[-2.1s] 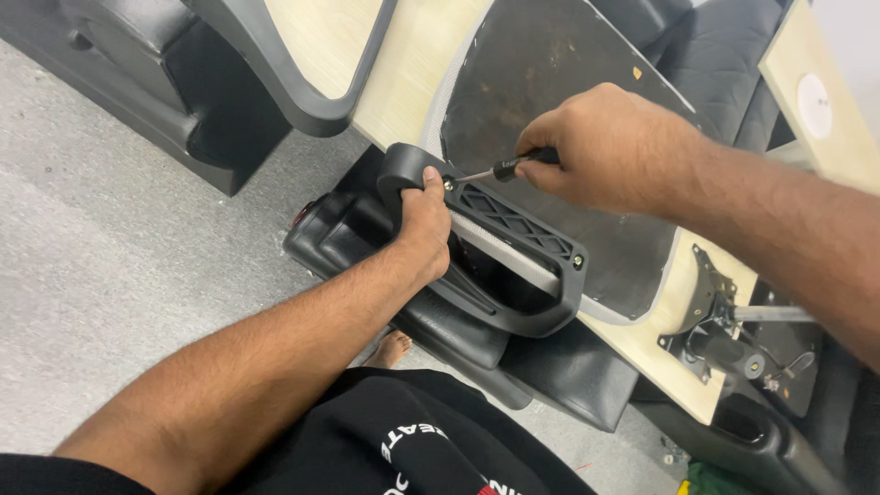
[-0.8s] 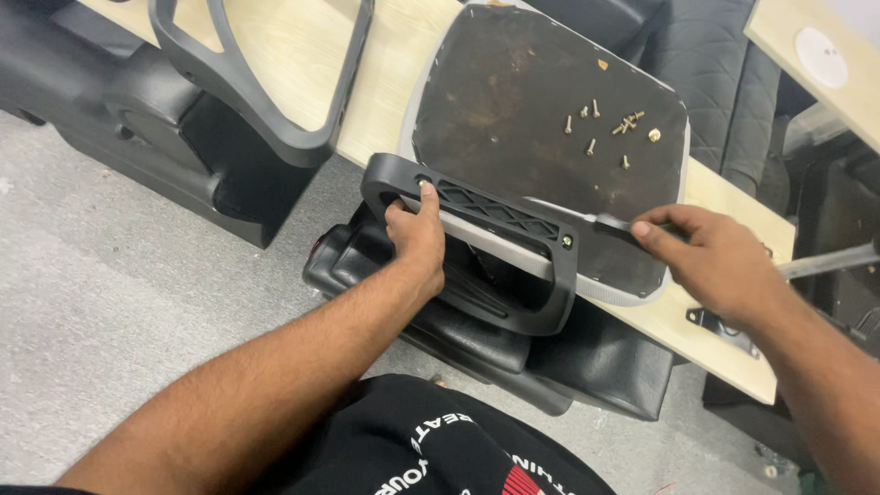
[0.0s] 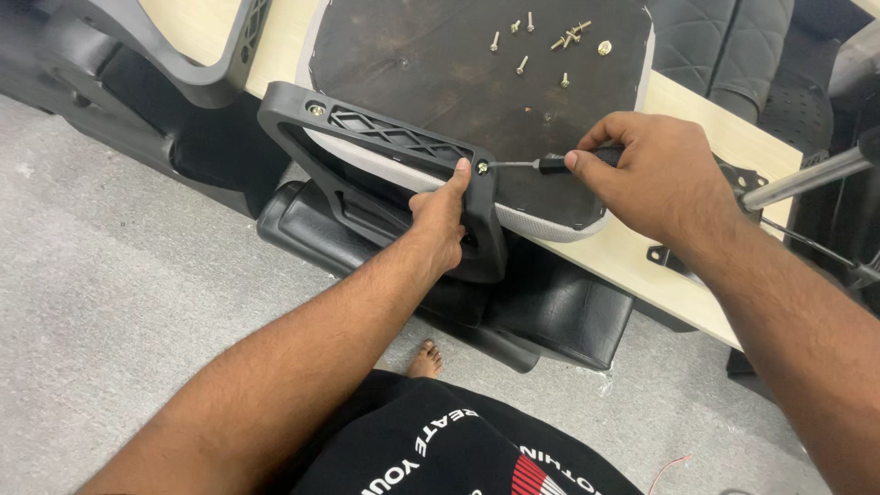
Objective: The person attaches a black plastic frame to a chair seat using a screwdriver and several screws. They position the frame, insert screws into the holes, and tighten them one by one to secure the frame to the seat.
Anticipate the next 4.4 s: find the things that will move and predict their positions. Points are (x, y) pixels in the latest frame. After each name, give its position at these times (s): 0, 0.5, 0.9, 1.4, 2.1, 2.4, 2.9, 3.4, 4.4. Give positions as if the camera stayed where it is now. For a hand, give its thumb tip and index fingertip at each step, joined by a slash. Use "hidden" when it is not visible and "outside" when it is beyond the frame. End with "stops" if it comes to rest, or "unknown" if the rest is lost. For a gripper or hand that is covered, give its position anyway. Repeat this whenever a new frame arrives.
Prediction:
black-handled screwdriver: (560, 164) (561, 162) (545, 144) (531, 145) (529, 132) (535, 125) (528, 123) (542, 115) (524, 114)
left hand: (463, 165)/(449, 194) (463, 172)/(431, 205) (461, 175)/(433, 204) (462, 171)/(425, 202) (460, 172)/(419, 205) (462, 170)/(419, 204) (465, 173)/(421, 207) (459, 170)/(419, 203) (455, 171)/(416, 200)
right hand: (574, 166)/(591, 159) (578, 165)/(601, 156) (582, 161)/(565, 126) (563, 161)/(547, 131) (543, 132)/(538, 121) (556, 121)/(543, 112) (536, 91)/(546, 106) (565, 73)/(570, 96) (538, 59)/(547, 88)

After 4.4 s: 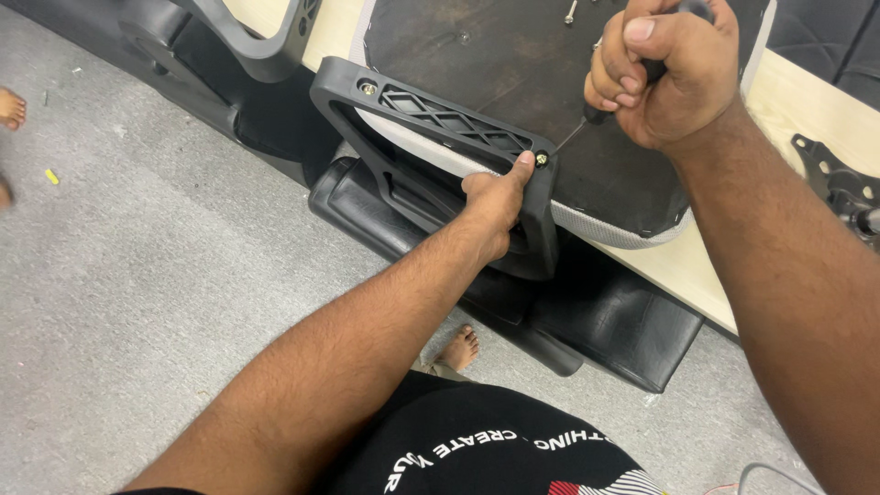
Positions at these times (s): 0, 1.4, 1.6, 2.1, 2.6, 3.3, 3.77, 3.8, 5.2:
black-handled screwdriver: (616, 92) (625, 102) (595, 108) (652, 102) (631, 108) (659, 115) (673, 96) (662, 101) (602, 176)
left hand: (527, 157)/(483, 186) (530, 157)/(482, 190) (530, 154)/(487, 185) (531, 151)/(491, 181) (533, 156)/(493, 186) (533, 155)/(490, 184) (530, 152)/(505, 179) (530, 152)/(505, 178) (526, 155)/(495, 181)
right hand: (641, 23)/(649, 60) (655, 9)/(662, 36) (595, 34)/(606, 70) (710, 26)/(719, 35) (656, 36)/(678, 46) (741, 52)/(753, 62) (729, 31)/(749, 34) (717, 35)/(737, 38) (580, 171)/(612, 162)

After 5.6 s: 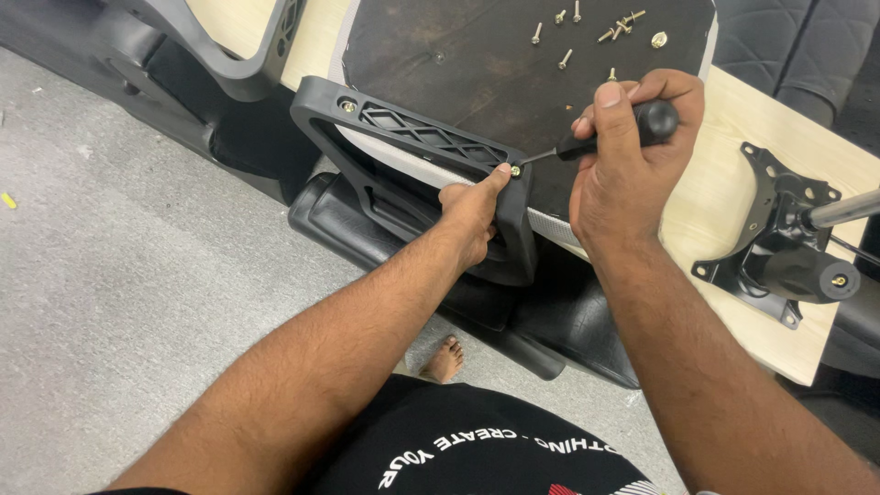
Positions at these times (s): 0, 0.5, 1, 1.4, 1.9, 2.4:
black-handled screwdriver: (588, 143) (592, 140) (589, 134) (574, 132) (549, 101) (545, 101)
right hand: (612, 90)/(638, 96) (617, 133)/(647, 93) (609, 118)/(644, 80) (585, 131)/(609, 68) (543, 121)/(543, 59) (567, 61)/(560, 45)

